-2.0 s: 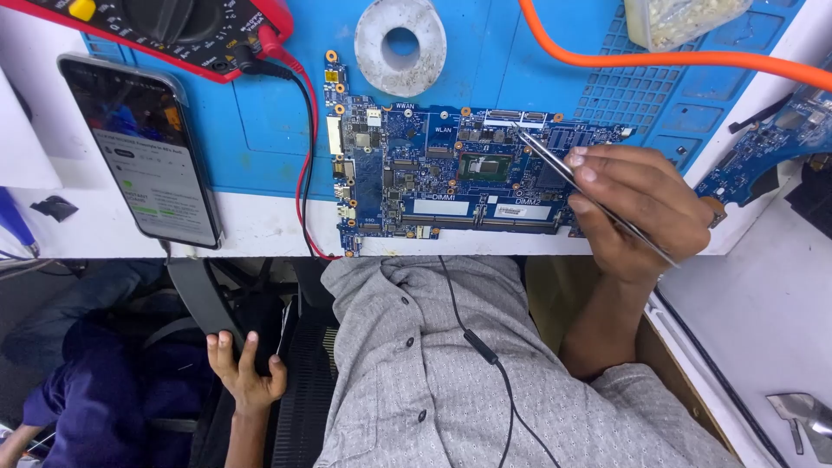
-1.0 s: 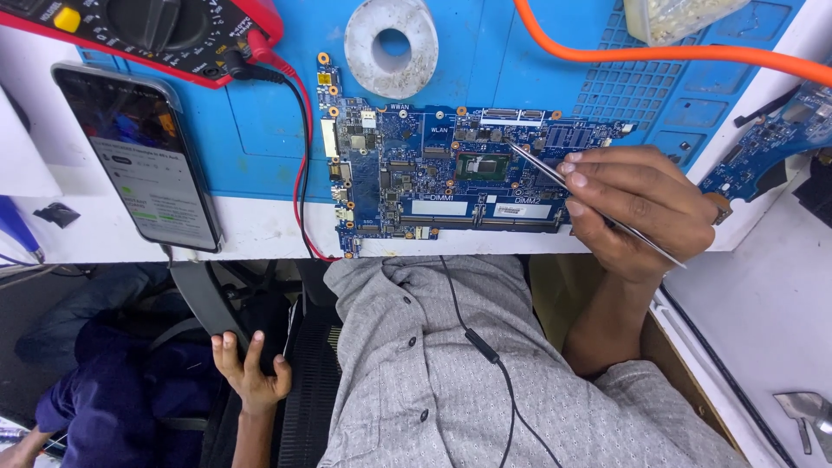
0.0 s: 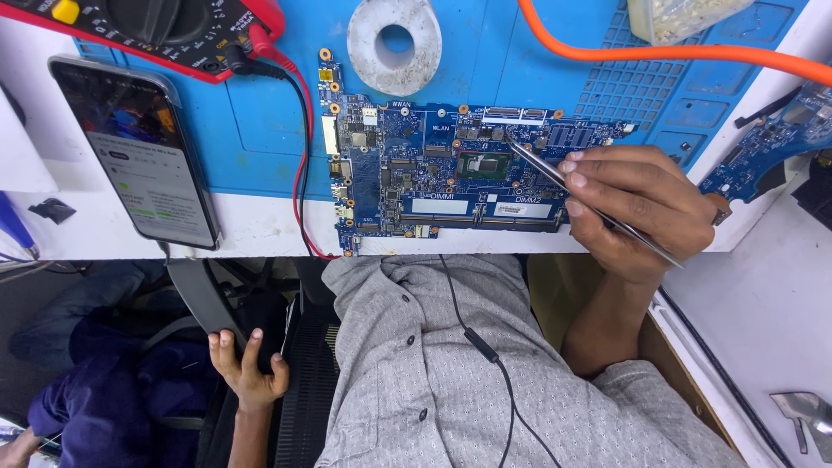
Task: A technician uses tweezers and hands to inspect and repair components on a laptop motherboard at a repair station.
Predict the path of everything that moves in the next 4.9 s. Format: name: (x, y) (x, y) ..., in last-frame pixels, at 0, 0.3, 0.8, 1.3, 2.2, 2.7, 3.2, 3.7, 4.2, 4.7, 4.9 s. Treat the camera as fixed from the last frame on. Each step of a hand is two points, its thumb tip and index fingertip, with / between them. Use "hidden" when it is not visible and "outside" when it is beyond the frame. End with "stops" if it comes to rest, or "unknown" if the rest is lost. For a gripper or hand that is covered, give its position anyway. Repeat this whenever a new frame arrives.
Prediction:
curved metal tweezers: (597, 205) (595, 205) (592, 206) (590, 205) (600, 205) (604, 198) (616, 186) (615, 189) (666, 189) (660, 191) (661, 194)
right hand: (565, 196)/(575, 184) (565, 198)/(573, 186) (563, 197)/(571, 186) (561, 198)/(571, 186) (569, 193)/(577, 179) (568, 192)/(577, 176) (573, 175)/(580, 167) (578, 181)/(583, 169) (657, 199)/(656, 173) (639, 192)/(641, 173) (642, 180)/(637, 169)

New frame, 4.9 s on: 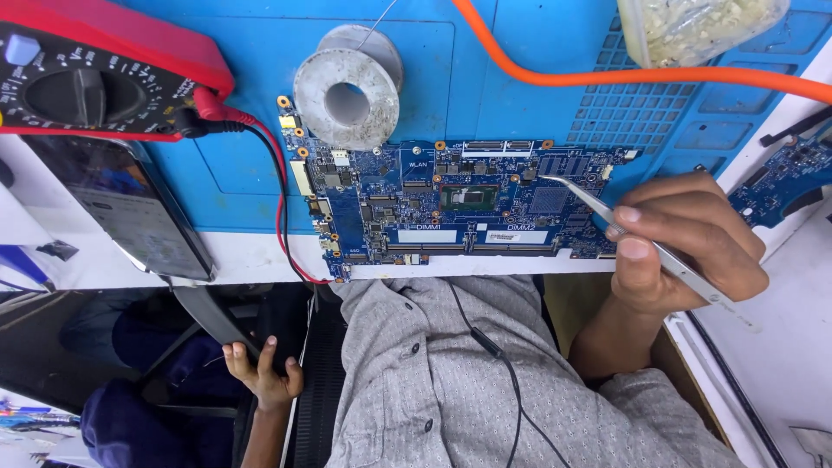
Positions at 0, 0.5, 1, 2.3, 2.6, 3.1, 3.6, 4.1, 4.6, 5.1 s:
curved metal tweezers: (651, 248) (648, 244) (644, 247) (645, 264) (639, 265) (634, 277) (611, 299) (405, 355) (409, 353) (421, 343)
right hand: (628, 234)/(627, 213) (623, 224)/(613, 205) (619, 224)/(608, 208) (639, 241)/(633, 222) (632, 246)/(629, 218) (628, 264)/(627, 232) (596, 285)/(606, 248) (415, 407)/(383, 352) (401, 401)/(378, 367) (402, 372)/(390, 366)

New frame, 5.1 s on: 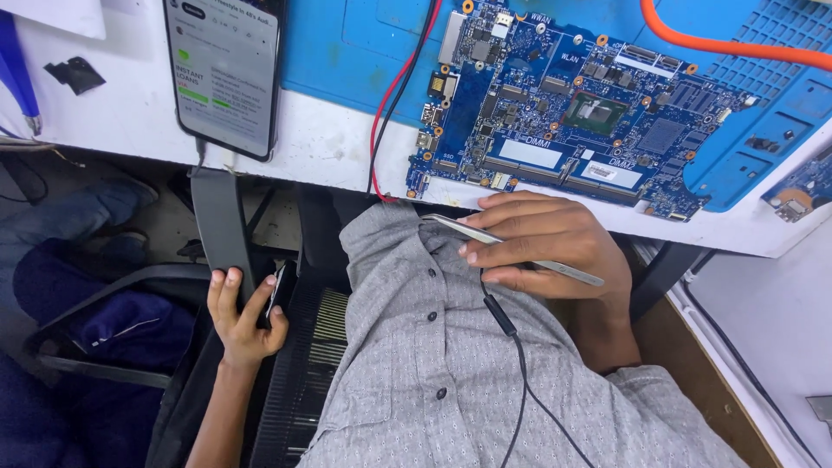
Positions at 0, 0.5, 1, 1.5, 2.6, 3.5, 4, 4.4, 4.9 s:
curved metal tweezers: (514, 250) (524, 248) (523, 254) (526, 256) stops
right hand: (482, 281)/(472, 271) (493, 271)/(482, 268) (489, 261)/(472, 244) (488, 264)/(473, 251) (486, 262)/(471, 256) stops

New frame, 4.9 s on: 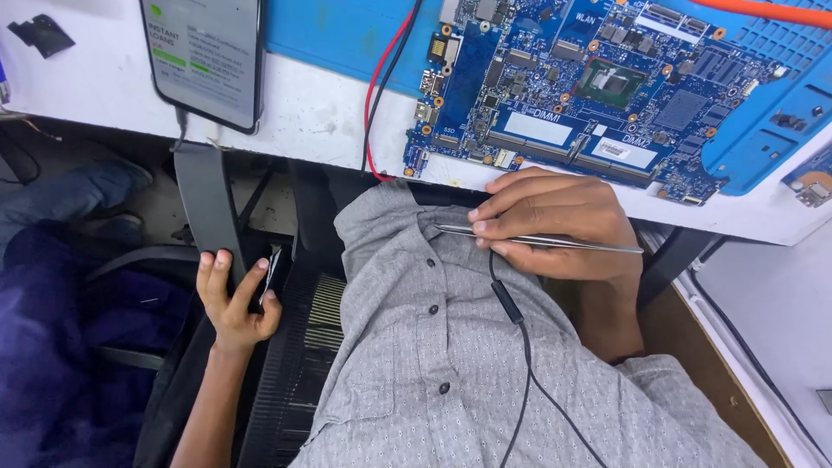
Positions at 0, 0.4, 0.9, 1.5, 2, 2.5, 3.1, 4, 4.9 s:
curved metal tweezers: (538, 241) (544, 225) (533, 225) (540, 220) (548, 218) (560, 217) (549, 209) (557, 194) (551, 193)
right hand: (489, 245)/(478, 240) (498, 239)/(484, 232) (495, 245)/(478, 230) (498, 235)/(485, 230) (501, 227)/(491, 222) (508, 226)/(497, 220) (502, 226)/(503, 228) (515, 216)/(498, 205) (517, 215)/(494, 203)

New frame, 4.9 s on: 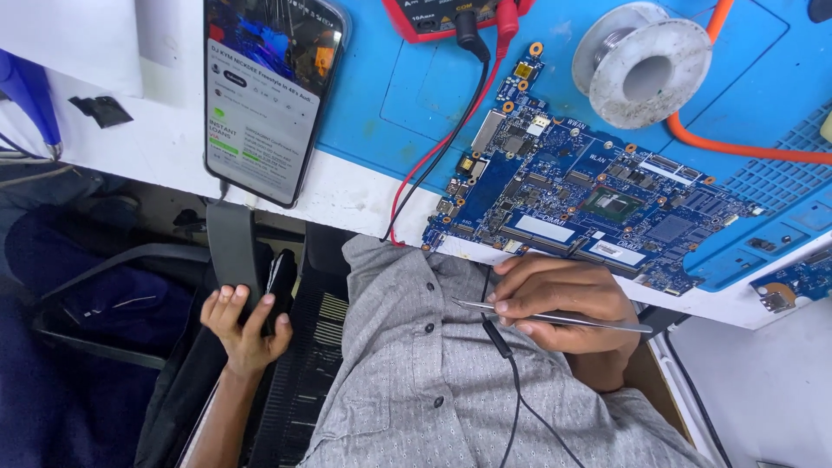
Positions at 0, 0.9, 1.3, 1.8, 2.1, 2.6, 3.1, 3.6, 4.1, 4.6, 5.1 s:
left hand: (282, 315)/(270, 298) (453, 216)/(472, 205) (470, 219)/(486, 184) (476, 229)/(481, 194) (477, 234)/(482, 194) (486, 234)/(488, 179) (484, 246)/(472, 191) (483, 240)/(471, 190) (486, 236)/(471, 192) (491, 223)/(471, 191) (487, 213)/(470, 192)

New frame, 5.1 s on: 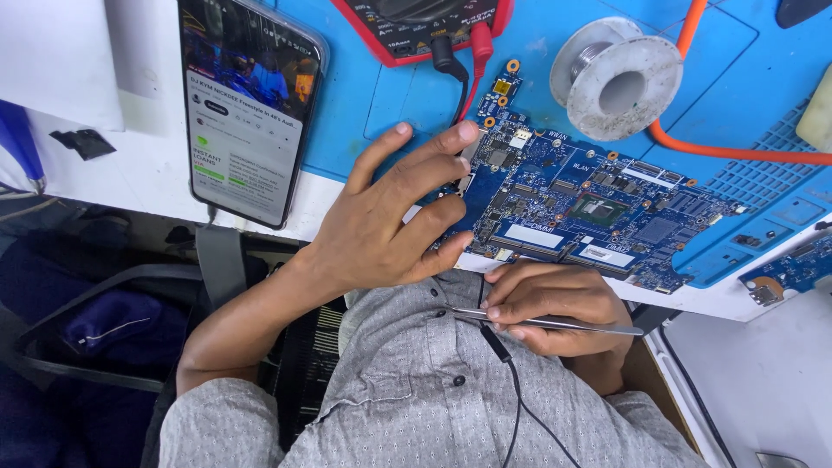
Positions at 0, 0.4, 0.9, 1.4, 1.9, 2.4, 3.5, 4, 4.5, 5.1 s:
curved metal tweezers: (545, 321) (543, 321) (544, 325) (545, 331) (545, 339) (544, 344) stops
left hand: (470, 234)/(453, 213) (469, 230)/(453, 211) (460, 230)/(460, 203) (464, 234)/(458, 214) (468, 245)/(463, 221) (464, 246)/(462, 215) (465, 269)/(459, 222) (468, 266)/(467, 221) (462, 249)/(462, 214) (470, 256)/(469, 208)
right hand: (511, 332)/(493, 322) (510, 335)/(492, 322) (508, 334)/(494, 328) (510, 343)/(494, 334) (506, 350)/(495, 339) stops

